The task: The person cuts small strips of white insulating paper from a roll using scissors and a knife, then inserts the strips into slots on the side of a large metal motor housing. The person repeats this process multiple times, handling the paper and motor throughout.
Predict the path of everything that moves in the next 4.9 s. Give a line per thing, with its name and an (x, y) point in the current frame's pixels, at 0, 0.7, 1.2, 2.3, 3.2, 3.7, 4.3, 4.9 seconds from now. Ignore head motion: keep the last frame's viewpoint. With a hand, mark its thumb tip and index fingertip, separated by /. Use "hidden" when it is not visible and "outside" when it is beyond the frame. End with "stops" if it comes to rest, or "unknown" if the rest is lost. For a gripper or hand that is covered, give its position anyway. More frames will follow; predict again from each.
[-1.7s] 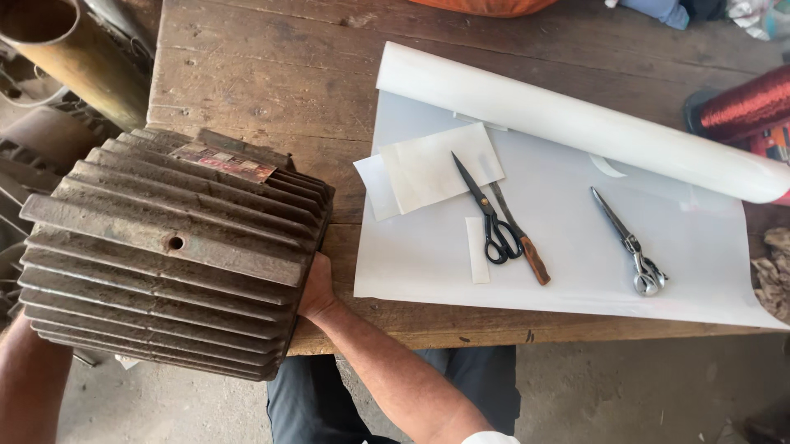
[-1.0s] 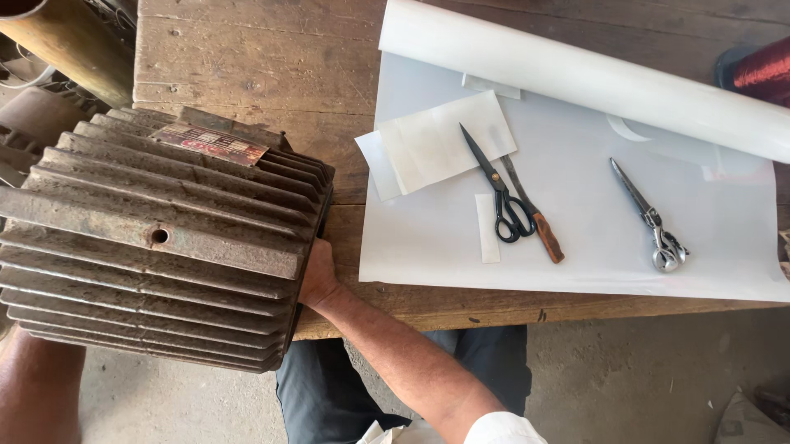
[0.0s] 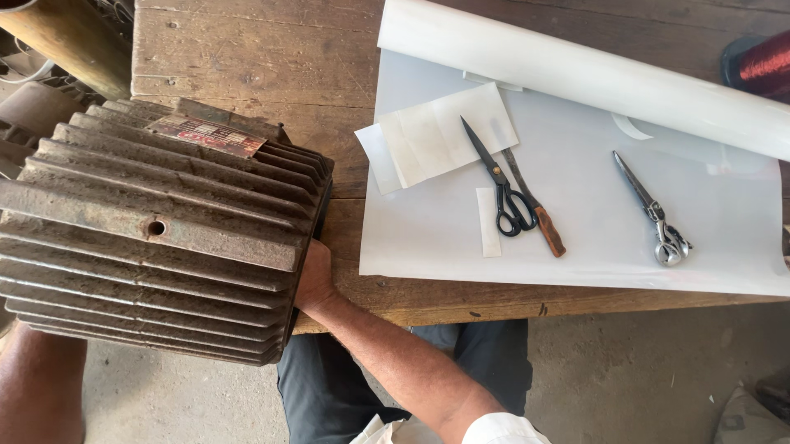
finned metal motor housing: (158, 234) (157, 237) (159, 235) (157, 231) (156, 234) (166, 230) (252, 227) (310, 211)
left hand: (26, 171)/(75, 161) (33, 168)/(85, 157) (38, 171)/(90, 161) (38, 177)/(89, 164) (35, 179)/(91, 165) (15, 286)/(62, 230) (225, 357)/(230, 322) (242, 317)/(232, 302)
right hand: (254, 256)/(264, 254) (246, 266)/(257, 253) (251, 257)/(266, 249) (248, 254)/(263, 250) (245, 262)/(266, 255) (303, 282)/(301, 237) (340, 203)/(351, 159) (372, 149)/(345, 146)

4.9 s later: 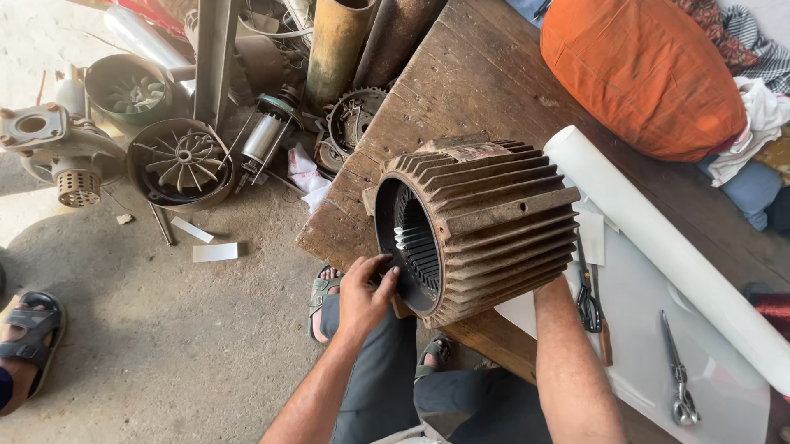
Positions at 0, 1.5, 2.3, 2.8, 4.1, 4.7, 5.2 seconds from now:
finned metal motor housing: (475, 228) (443, 190) (417, 208) stops
black-handled scissors: (581, 289) (581, 289) (581, 289) (581, 289) (609, 328) (665, 347) (665, 347)
wooden-handled knife: (601, 321) (601, 321) (601, 321) (601, 321) (635, 335) (681, 369) (681, 369)
wide folded white paper piece: (590, 238) (590, 238) (590, 238) (590, 238) (564, 239) (542, 291) (531, 304)
narrow white paper strip: (564, 310) (564, 310) (561, 308) (562, 309) (502, 279) (478, 345) (467, 289)
left hand: (394, 270)/(388, 256) (361, 182)/(354, 160) (356, 269)/(349, 260) (493, 395)/(496, 387) (515, 278)/(510, 263) (476, 332)/(480, 319) (493, 302)/(481, 291)
right hand: (555, 214)/(525, 203) (472, 278)/(452, 296) (552, 326)/(557, 331) (560, 322)/(564, 326) (580, 350)/(584, 338) (586, 322)/(604, 318) (568, 340)/(569, 339)

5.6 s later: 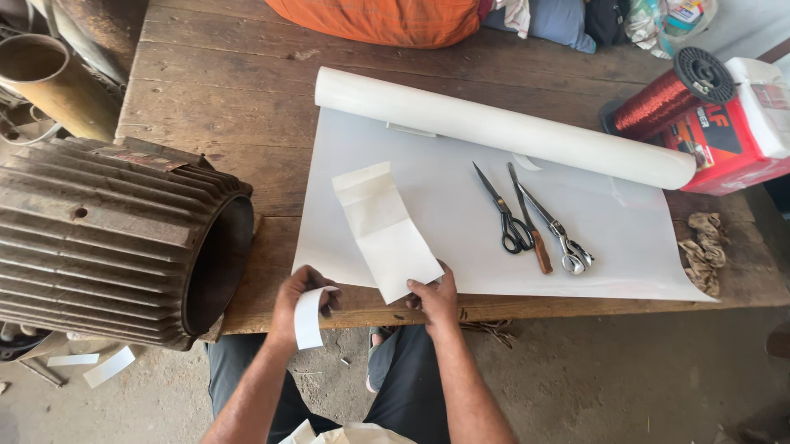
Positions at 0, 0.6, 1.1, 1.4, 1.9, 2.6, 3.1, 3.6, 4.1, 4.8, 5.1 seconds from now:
black-handled scissors: (504, 211) (504, 211) (504, 211) (504, 211) (507, 219) (402, 208) (300, 136) (232, 117) stops
wooden-handled knife: (531, 222) (531, 222) (531, 222) (531, 222) (531, 223) (406, 192) (302, 123) (314, 120) stops
silver metal scissors: (557, 229) (557, 229) (557, 229) (557, 229) (557, 233) (435, 203) (328, 124) (301, 86) stops
wide folded white paper piece: (386, 232) (359, 239) (357, 231) (357, 231) (362, 233) (354, 231) (340, 212) (334, 214) (350, 221) (340, 219) (338, 220)
narrow white paper strip: (310, 316) (319, 290) (349, 298) (340, 296) (347, 288) (350, 294) (353, 293) (354, 289) (363, 301) (354, 295) (356, 295)
left hand: (329, 291)/(326, 288) (331, 295)/(332, 287) (341, 318)/(343, 292) (338, 296)/(348, 284) (345, 294)/(344, 267) (348, 298)/(343, 275) (348, 299)/(348, 272) (362, 303)/(350, 268) (373, 317)/(358, 281) (358, 309)/(349, 275) (360, 309)/(350, 275)
right hand: (411, 282)/(431, 262) (401, 285)/(407, 282) (356, 296)/(357, 292) (391, 281)/(402, 263) (512, 237)/(556, 220) (412, 225)/(425, 197) (318, 154)/(324, 122) (348, 149)/(371, 128) (448, 174)/(465, 165) (347, 172)/(372, 139) (332, 164)/(354, 127)

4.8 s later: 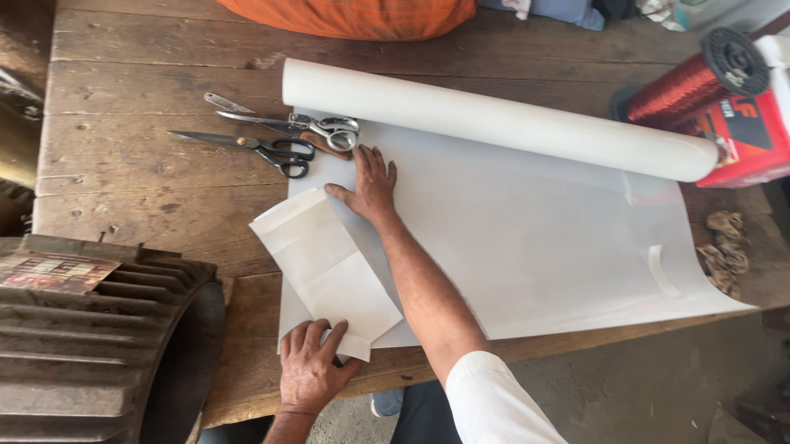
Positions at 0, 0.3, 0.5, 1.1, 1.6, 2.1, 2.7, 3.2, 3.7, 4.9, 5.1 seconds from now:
wooden-handled knife: (281, 127) (281, 127) (272, 121) (239, 113) (247, 120) stops
roll of white insulating paper: (494, 185) (500, 173) (501, 175) (501, 179) (501, 179) (525, 199) (519, 202) (535, 213) (524, 225) (525, 220) (536, 225)
wide folded white paper piece: (326, 268) (324, 268) (319, 269) (290, 261) (308, 262) (320, 265) (307, 289) (307, 289) (307, 289) (338, 278) (413, 292)
narrow white paper strip: (351, 345) (352, 346) (352, 347) (352, 341) (353, 325) (334, 306) (273, 320) outside hidden hidden hidden
left hand: (356, 360)/(343, 322) (358, 361)/(344, 323) (358, 362)/(344, 323) (359, 354)/(343, 319) (372, 346)/(338, 300) (355, 317)/(323, 281) (283, 322)/(284, 315) outside outside (338, 281)/(334, 272) (371, 288)/(375, 283)
right hand: (329, 191)/(355, 149) (310, 181)/(333, 134) (299, 171)/(328, 129) (246, 174)/(255, 147) (397, 338)/(399, 303) (424, 334)/(415, 324) (440, 367)/(437, 355) (391, 384)/(394, 358) (388, 374)/(387, 355) (395, 372)/(388, 357) (388, 392)/(393, 351)

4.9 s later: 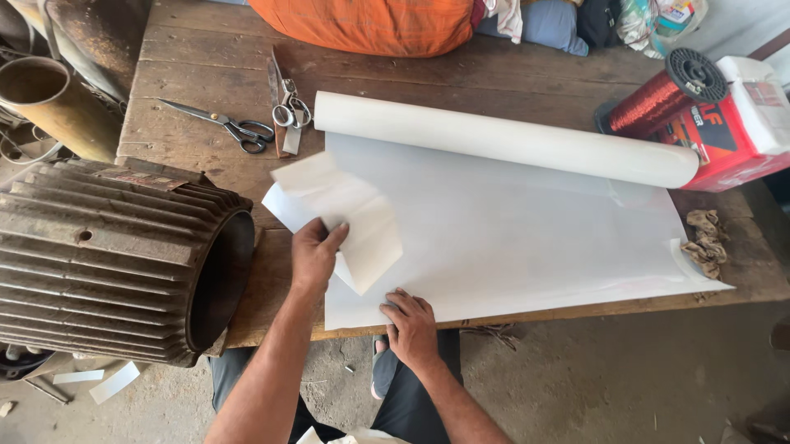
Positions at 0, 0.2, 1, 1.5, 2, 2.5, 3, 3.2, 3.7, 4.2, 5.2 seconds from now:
roll of white insulating paper: (504, 189) (510, 189) (513, 187) (513, 187) (513, 187) (509, 184) (510, 197) (523, 209) (519, 218) (504, 200) (510, 181)
wide folded white paper piece: (343, 220) (400, 218) (364, 230) (446, 244) (430, 258) (421, 254) (441, 254) (449, 259) (425, 240) (435, 235) (447, 231)
left hand: (344, 226)/(341, 224) (368, 221)/(372, 221) (318, 218)/(319, 210) (427, 204)/(393, 152) (429, 303)/(418, 286) (408, 313)/(394, 264) (405, 312)/(412, 266) (410, 291)/(412, 265) (420, 264)/(416, 249) (410, 282)/(406, 259) (412, 307)/(424, 282)
right hand: (390, 322)/(384, 306) (383, 334)/(389, 301) (462, 300)/(465, 291) (415, 306)/(411, 306) (386, 326)/(384, 328) (448, 322)/(447, 310) (459, 348)/(457, 343) (473, 341)/(470, 335) (443, 268)/(442, 258) (476, 263)/(492, 247) (480, 267)/(494, 244)

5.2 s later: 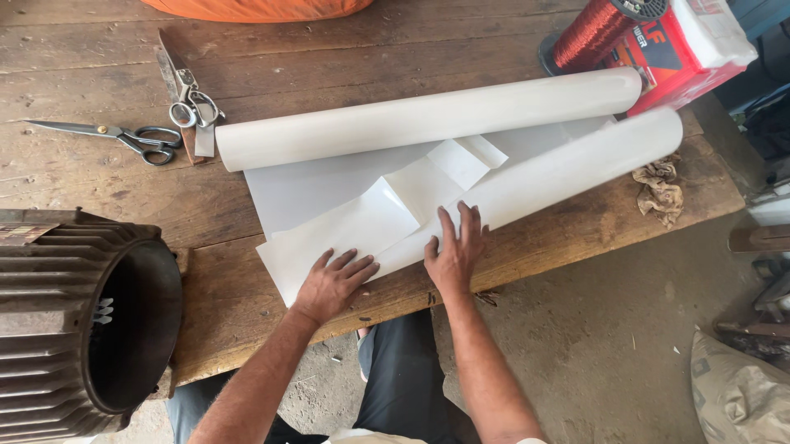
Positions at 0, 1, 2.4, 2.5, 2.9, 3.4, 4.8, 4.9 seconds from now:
roll of white insulating paper: (444, 142) (431, 146) (425, 164) stops
wide folded white paper piece: (389, 207) (395, 210) (421, 216) (418, 235) (437, 224) (442, 235) (409, 247) (414, 245)
left hand: (368, 292)/(376, 264) (372, 294)/(374, 264) (368, 294)/(372, 264) (369, 294)/(373, 264) (366, 300)/(365, 268) (367, 297)/(353, 272) (299, 301)/(284, 289) (300, 303)/(292, 294)
right hand: (432, 236)/(441, 210) (414, 205)/(431, 198) (470, 221)/(476, 221) (481, 238)/(490, 234) (508, 236)/(513, 235) (512, 238)/(512, 235) (347, 331)/(345, 294) (347, 326)/(342, 293)

